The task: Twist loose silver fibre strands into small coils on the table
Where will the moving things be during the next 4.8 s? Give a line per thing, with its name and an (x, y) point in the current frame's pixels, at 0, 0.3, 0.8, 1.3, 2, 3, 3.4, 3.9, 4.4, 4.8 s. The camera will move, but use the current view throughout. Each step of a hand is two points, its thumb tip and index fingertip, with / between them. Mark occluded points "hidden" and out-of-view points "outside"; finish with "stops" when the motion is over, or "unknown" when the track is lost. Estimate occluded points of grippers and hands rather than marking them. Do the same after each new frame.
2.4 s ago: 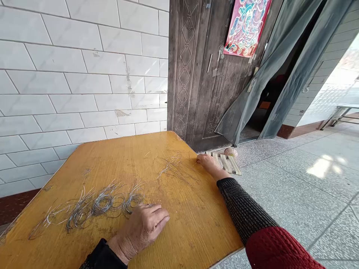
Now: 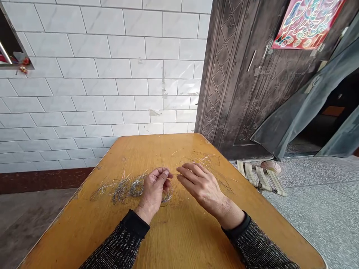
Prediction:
thin silver fibre strand: (173, 175) (162, 162) (184, 178) (187, 182) (182, 178) (181, 179) (179, 181) (178, 174) (179, 175) (178, 177)
left hand: (169, 170)/(168, 172) (165, 170)/(164, 170) (181, 183)/(182, 181) (184, 189)/(187, 186) (177, 178)/(178, 177) (177, 177)/(177, 177) (174, 176)/(175, 176) (171, 180)/(177, 170) (174, 183)/(182, 174) (175, 186)/(184, 178)
right hand: (182, 183)/(175, 183) (181, 178)/(175, 174) (187, 172)/(187, 170) (189, 172)/(191, 174) (189, 171)/(189, 174) (188, 171)/(189, 168) (187, 174)/(185, 172) (186, 182)/(178, 176) (188, 181)/(179, 177) (187, 185)/(179, 178)

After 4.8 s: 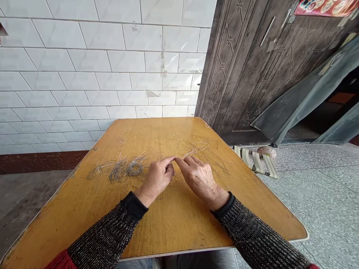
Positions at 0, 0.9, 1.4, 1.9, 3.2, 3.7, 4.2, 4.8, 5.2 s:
left hand: (171, 167)/(180, 159) (174, 171)/(179, 173) (175, 166)/(179, 168) (178, 170)/(180, 171) (174, 166)/(176, 166) (174, 165)/(177, 165) (176, 166)/(177, 168) (171, 162)/(172, 161) (171, 162)/(172, 161)
right hand: (183, 166)/(176, 160) (181, 162)/(179, 162) (181, 160)/(179, 161) (179, 161)/(179, 165) (183, 158)/(185, 165) (183, 157)/(184, 165) (183, 157)/(184, 164) (181, 164)/(178, 159) (181, 165)/(181, 152)

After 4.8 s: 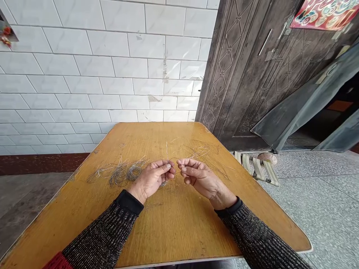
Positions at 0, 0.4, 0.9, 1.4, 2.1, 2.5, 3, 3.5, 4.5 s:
right hand: (182, 169)/(179, 164) (182, 170)/(182, 157) (182, 165)/(180, 163) (180, 166)/(177, 168) (182, 163)/(179, 170) (182, 162)/(178, 168) (180, 164)/(177, 172) (187, 159)/(182, 166) (184, 164)/(184, 170)

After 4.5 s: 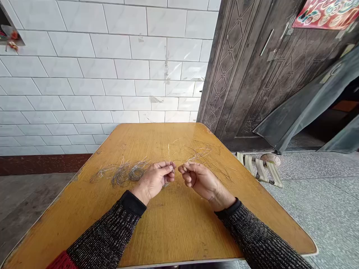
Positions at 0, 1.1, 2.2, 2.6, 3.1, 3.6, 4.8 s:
thin silver fibre strand: (176, 163) (183, 160) (182, 163) (182, 167) (181, 168) (181, 168) (181, 166)
left hand: (175, 168)/(176, 167) (184, 173)/(184, 173) (179, 166)/(182, 165) (181, 169)/(184, 171) (182, 169)/(185, 173) (182, 170)/(187, 172) (178, 170)/(184, 170)

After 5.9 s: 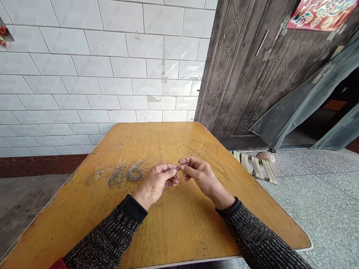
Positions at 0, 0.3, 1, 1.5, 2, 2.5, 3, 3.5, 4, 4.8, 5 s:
left hand: (179, 170)/(180, 172) (179, 174)/(180, 173) (176, 167)/(175, 165) (176, 166)/(174, 165) (176, 165)/(176, 164) (177, 167)/(176, 165) (173, 163)/(176, 163) (176, 165)/(175, 169) (182, 170)/(180, 176) (178, 168)/(176, 168) (177, 168)/(174, 167)
right hand: (180, 167)/(180, 164) (183, 167)/(183, 165) (180, 175)/(181, 171) (181, 172)/(183, 170) (183, 168)/(183, 166) (185, 164)/(184, 164) (183, 165)/(183, 167) (183, 167)/(179, 166) (185, 169)/(181, 167) (185, 165)/(180, 163) (184, 164)/(179, 162)

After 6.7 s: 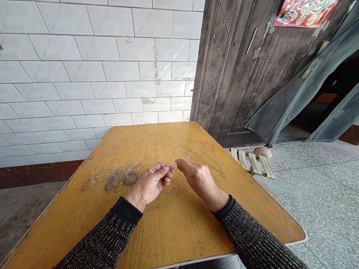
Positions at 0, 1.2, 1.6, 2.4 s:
left hand: (171, 168)/(173, 169) (171, 171)/(169, 177) (171, 169)/(168, 174) (173, 172)/(170, 176)
right hand: (179, 166)/(176, 164) (179, 168)/(179, 170) (183, 165)/(180, 168) (178, 168)/(178, 172)

